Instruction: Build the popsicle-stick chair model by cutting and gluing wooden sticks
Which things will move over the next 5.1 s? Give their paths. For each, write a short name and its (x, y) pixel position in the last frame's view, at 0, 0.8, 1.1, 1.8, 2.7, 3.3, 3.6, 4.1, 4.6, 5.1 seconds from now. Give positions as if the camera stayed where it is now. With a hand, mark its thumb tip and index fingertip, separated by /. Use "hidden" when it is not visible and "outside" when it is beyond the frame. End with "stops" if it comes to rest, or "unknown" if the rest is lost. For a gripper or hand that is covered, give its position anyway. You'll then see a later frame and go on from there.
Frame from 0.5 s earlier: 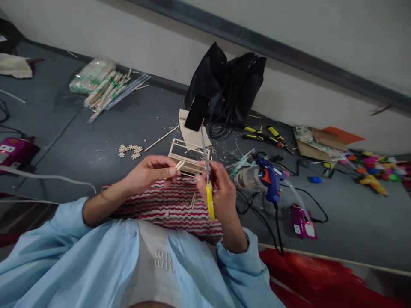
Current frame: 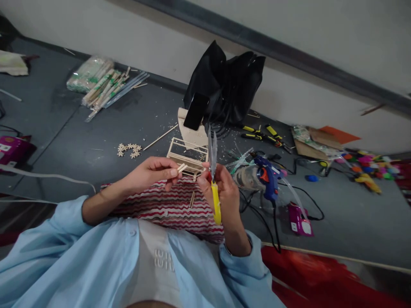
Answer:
scissors with yellow and red handles: (213, 180) (238, 177) (229, 179) (217, 182) (216, 183) (216, 181) (215, 181) (214, 189) (208, 190) (216, 188)
short wooden stick: (181, 167) (205, 170) (200, 171) (191, 170) (192, 170) (193, 171) (193, 172) (190, 175) (187, 175) (186, 170)
short wooden stick: (183, 169) (207, 173) (202, 174) (193, 172) (194, 173) (194, 174) (194, 174) (192, 176) (189, 174) (187, 172)
left hand: (181, 173)/(179, 180) (194, 176)/(197, 170) (201, 167)/(205, 172) (197, 166)/(197, 171) (198, 168)/(196, 174) (199, 169)/(194, 177) (200, 170)/(195, 179) (198, 179)/(189, 186) (186, 182)/(190, 185) (189, 176)/(186, 182)
right hand: (199, 178)/(202, 165) (219, 172)/(225, 165) unknown

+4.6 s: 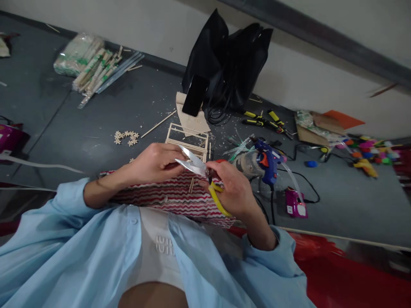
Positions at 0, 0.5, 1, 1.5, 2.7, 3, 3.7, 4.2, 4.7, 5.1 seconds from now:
scissors with yellow and red handles: (208, 175) (216, 173) (203, 172) (201, 172) (208, 169) (200, 172) (198, 173) (197, 173) (201, 171) (199, 169)
short wooden stick: (186, 160) (185, 155) (183, 152) (181, 156) (184, 152) stops
left hand: (185, 167)/(189, 170) (188, 161)/(185, 167) (188, 157)/(188, 157) (187, 160)/(188, 157) (183, 157)/(187, 155) (181, 155)/(183, 152) (180, 158)/(182, 156) (180, 156)/(181, 157) (183, 152)/(183, 156) (185, 154)/(185, 152)
right hand: (201, 180)/(203, 166) (204, 175)/(207, 162) (196, 177)/(198, 163) (193, 176)/(195, 162) (200, 169)/(201, 160) (192, 171)/(195, 160) (191, 173)/(192, 162) (196, 176)/(192, 165) (195, 172)/(195, 161) (195, 173)/(195, 161)

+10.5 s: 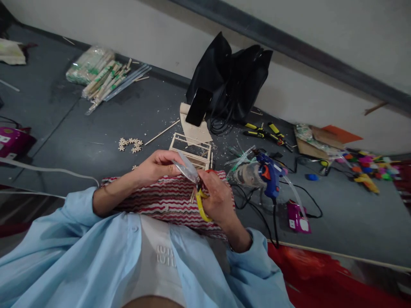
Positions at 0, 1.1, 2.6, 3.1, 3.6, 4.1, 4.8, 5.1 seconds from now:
scissors with yellow and red handles: (198, 182) (198, 179) (198, 182) (199, 183) (199, 183) (199, 184) (211, 183) (202, 184)
short wooden stick: (179, 164) (180, 166) (180, 167) (180, 168) (181, 168) (181, 169) (188, 172) (184, 169)
right hand: (199, 185)/(193, 172) (203, 183)/(194, 169) (198, 186)/(193, 173) (201, 188)/(193, 173) (202, 188)/(195, 173) (203, 188)/(195, 173) (207, 182)/(204, 170) (202, 187)/(197, 175)

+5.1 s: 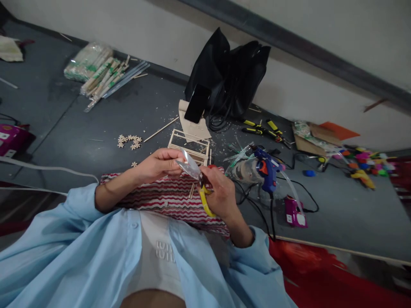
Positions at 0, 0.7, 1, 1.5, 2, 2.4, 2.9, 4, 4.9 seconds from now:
scissors with yellow and red handles: (201, 179) (199, 178) (198, 178) (199, 178) (220, 169) (218, 177) (219, 180) stops
short wooden stick: (182, 163) (181, 163) (181, 163) (180, 161) (184, 158) (186, 156) (193, 162) (196, 170) (196, 169)
short wooden stick: hidden hidden hidden hidden (184, 162) (187, 159) (194, 165) (197, 171) (197, 171)
left hand: (184, 165)/(184, 170) (182, 164)/(178, 172) (180, 166)/(179, 171) (181, 163)/(178, 170) (183, 158)/(191, 161) (186, 158)/(192, 159) (195, 165)/(194, 162) (200, 174)/(196, 176) (201, 174)/(197, 175)
right hand: (201, 182)/(195, 171) (198, 184)/(193, 170) (200, 184)/(192, 171) (201, 183)/(193, 170) (216, 170)/(216, 161) (215, 183)/(222, 171) (198, 171)/(195, 170) (202, 170)/(198, 169) (199, 172)/(197, 165)

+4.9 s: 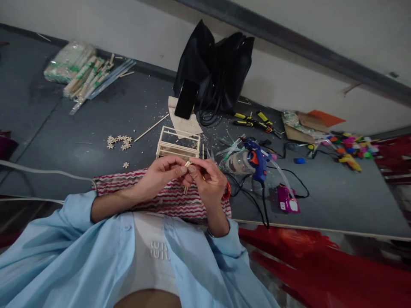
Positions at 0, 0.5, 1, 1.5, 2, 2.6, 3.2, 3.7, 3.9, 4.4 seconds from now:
short wooden stick: (187, 163) (185, 163) (185, 168) (194, 158) (191, 155) (174, 169) (178, 152) (173, 133) (174, 142) (173, 143)
short wooden stick: (188, 165) (187, 165) (187, 170) (196, 160) (195, 156) (177, 177) (187, 157) (193, 143) (191, 146) (189, 147)
left hand: (190, 168)/(187, 170) (189, 167)/(188, 169) (191, 169)/(188, 174) (194, 171)/(192, 163) (195, 157)/(199, 154) (182, 172)/(169, 183) (182, 155)/(179, 162) (169, 136)/(171, 140) (170, 138)/(173, 140) (170, 139)/(170, 142)
right hand: (190, 167)/(188, 160) (189, 166)/(186, 161) (188, 165)/(186, 167) (206, 153)/(204, 160) (200, 154)/(197, 163) (179, 181)/(180, 174) (192, 163)/(189, 161) (198, 145)/(196, 145) (197, 147)/(196, 147) (196, 148)/(194, 149)

